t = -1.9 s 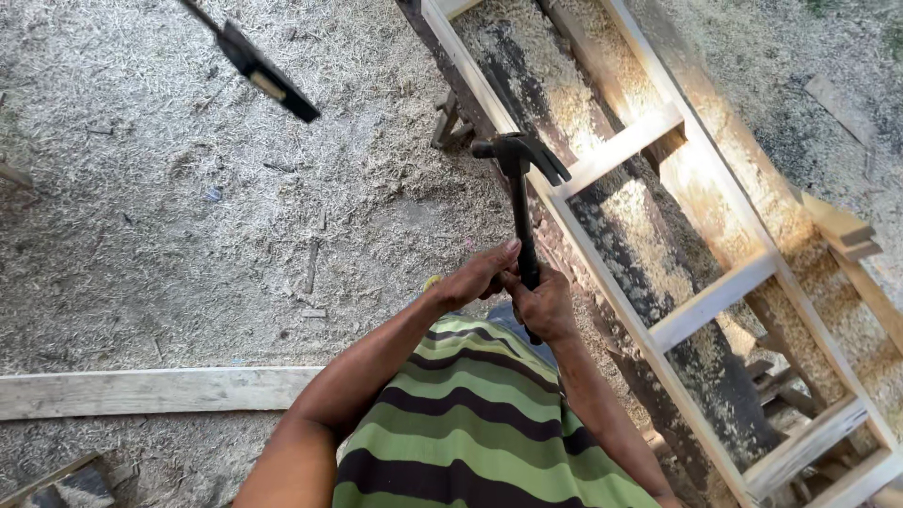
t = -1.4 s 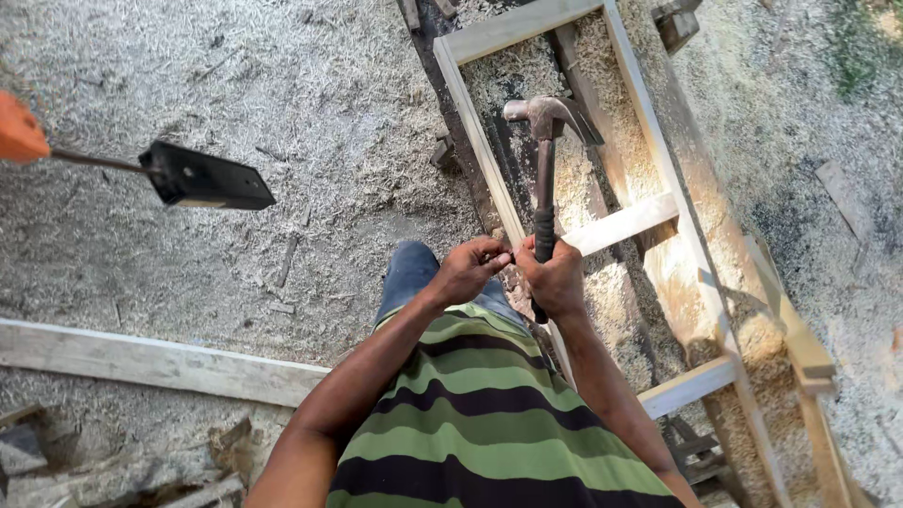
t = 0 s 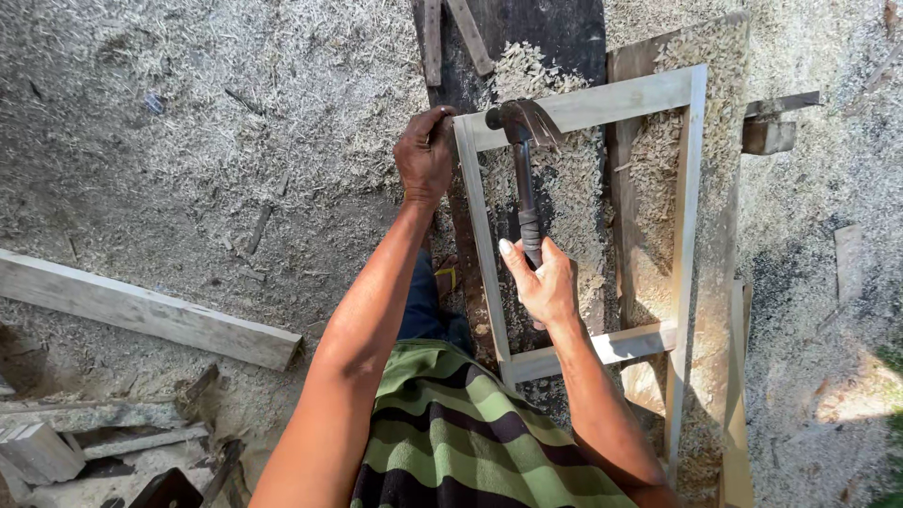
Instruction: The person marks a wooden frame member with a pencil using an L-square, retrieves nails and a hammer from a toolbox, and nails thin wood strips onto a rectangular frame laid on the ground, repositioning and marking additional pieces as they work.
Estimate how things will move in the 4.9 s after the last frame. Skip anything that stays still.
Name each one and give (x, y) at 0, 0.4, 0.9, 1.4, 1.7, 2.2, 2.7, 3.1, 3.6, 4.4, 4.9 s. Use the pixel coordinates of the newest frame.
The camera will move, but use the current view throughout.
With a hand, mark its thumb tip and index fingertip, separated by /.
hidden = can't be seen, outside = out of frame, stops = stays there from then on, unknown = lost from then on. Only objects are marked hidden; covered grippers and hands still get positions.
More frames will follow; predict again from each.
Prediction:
claw hammer: (526, 198) (522, 199) (528, 205) (523, 206) (532, 236) (542, 305) (491, 375) (394, 461) outside outside outside
left hand: (451, 106)/(452, 95) (445, 114)/(445, 102) (443, 113)/(442, 101) (459, 130)/(458, 120) (485, 186)/(488, 167) (522, 324)/(524, 332) (505, 392)/(491, 397) outside outside outside outside
right hand: (507, 247)/(518, 253) (496, 244)/(507, 255) (490, 238)/(501, 259) (490, 243)/(501, 258) (504, 279)/(515, 295) (527, 369)/(531, 378) (465, 440)/(453, 437) outside outside outside outside

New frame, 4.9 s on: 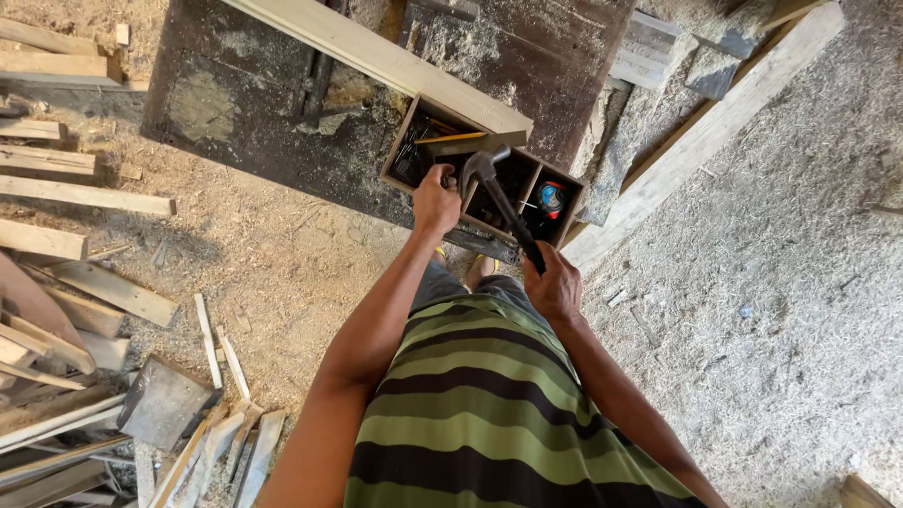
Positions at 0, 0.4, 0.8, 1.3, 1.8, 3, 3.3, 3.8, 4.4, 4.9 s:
claw hammer: (511, 217) (504, 213) (497, 207) (478, 173) (478, 173) hidden hidden hidden hidden hidden
yellow pencil: (451, 138) (451, 138) (457, 135) (529, 297) (590, 436) outside outside outside outside outside
L-square with metal blade and black handle: (483, 143) (483, 143) (477, 137) (537, 288) (589, 419) outside outside outside outside outside
left hand: (453, 181)/(451, 162) (451, 146)/(450, 123) (457, 141)/(456, 131) (540, 223)/(544, 222) (593, 403)/(595, 403) outside outside outside outside outside
right hand: (524, 259)/(533, 243) (529, 247)/(541, 227) (517, 225)/(536, 204) (555, 248)/(567, 222) (573, 469)/(577, 461) outside outside outside outside outside

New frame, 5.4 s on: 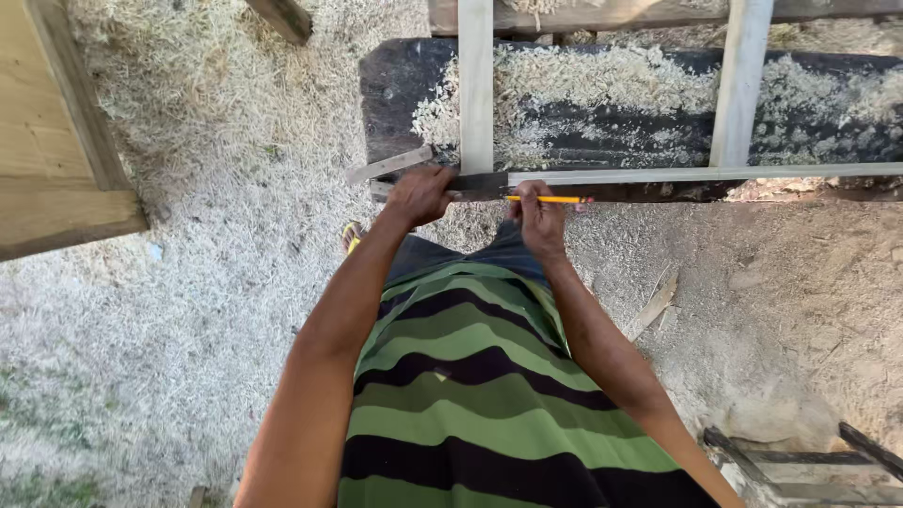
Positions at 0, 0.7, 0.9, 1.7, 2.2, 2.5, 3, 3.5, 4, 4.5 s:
yellow pencil: (547, 199) (532, 219) (514, 220) (517, 219) (520, 217) (521, 215) (524, 216) (561, 200) (558, 209) (555, 210)
right hand: (520, 166)/(508, 179) (504, 179)/(504, 157) (485, 188)/(484, 161) (492, 186)/(492, 162) (492, 184)/(493, 161) (494, 180)/(495, 157) (496, 183)/(497, 159) (536, 165)/(537, 157) (525, 182)/(531, 173) (524, 183)/(528, 173)

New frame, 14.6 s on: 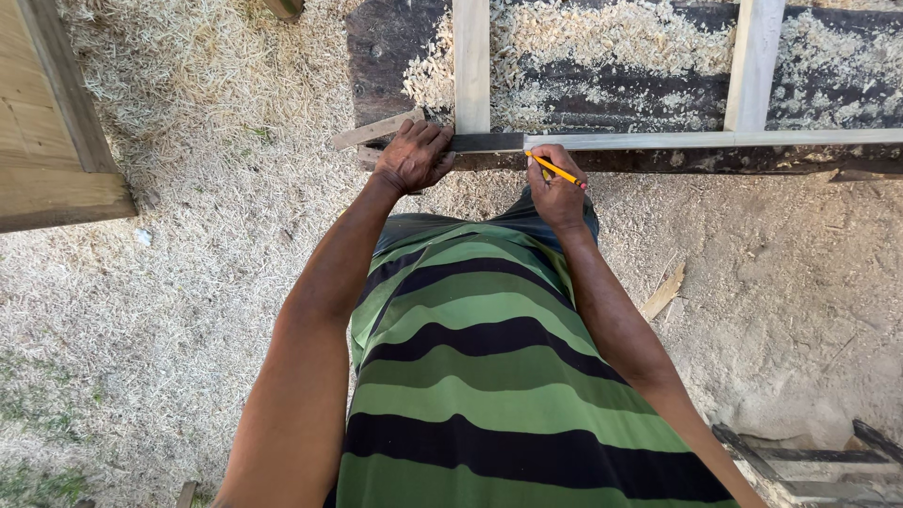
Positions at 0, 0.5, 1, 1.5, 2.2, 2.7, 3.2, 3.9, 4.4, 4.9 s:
yellow pencil: (557, 171) (557, 169) (558, 166) (568, 161) (546, 134) (550, 180) (548, 196) (555, 238) (550, 232) (550, 230)
L-square with metal blade and black handle: (473, 143) (473, 142) (472, 141) (474, 140) (458, 141) (511, 205) (506, 196) (512, 181) stops
ladder-like wooden frame: (755, 59) (755, 59) (755, 59) (755, 59) (773, 51) (768, 103) (771, 114) stops
left hand: (464, 151)/(462, 116) (463, 150)/(463, 119) (464, 150)/(464, 119) (465, 150)/(463, 120) (446, 157)/(438, 128) (499, 206)/(500, 189) (509, 193)/(504, 175) (513, 184)/(509, 174) stops
right hand: (522, 138)/(527, 131) (520, 137)/(525, 130) (522, 133)/(528, 126) (530, 136)/(535, 137) (539, 145)/(545, 116) (527, 206)/(532, 178) (515, 193)/(525, 179) (536, 207)/(536, 185) stops

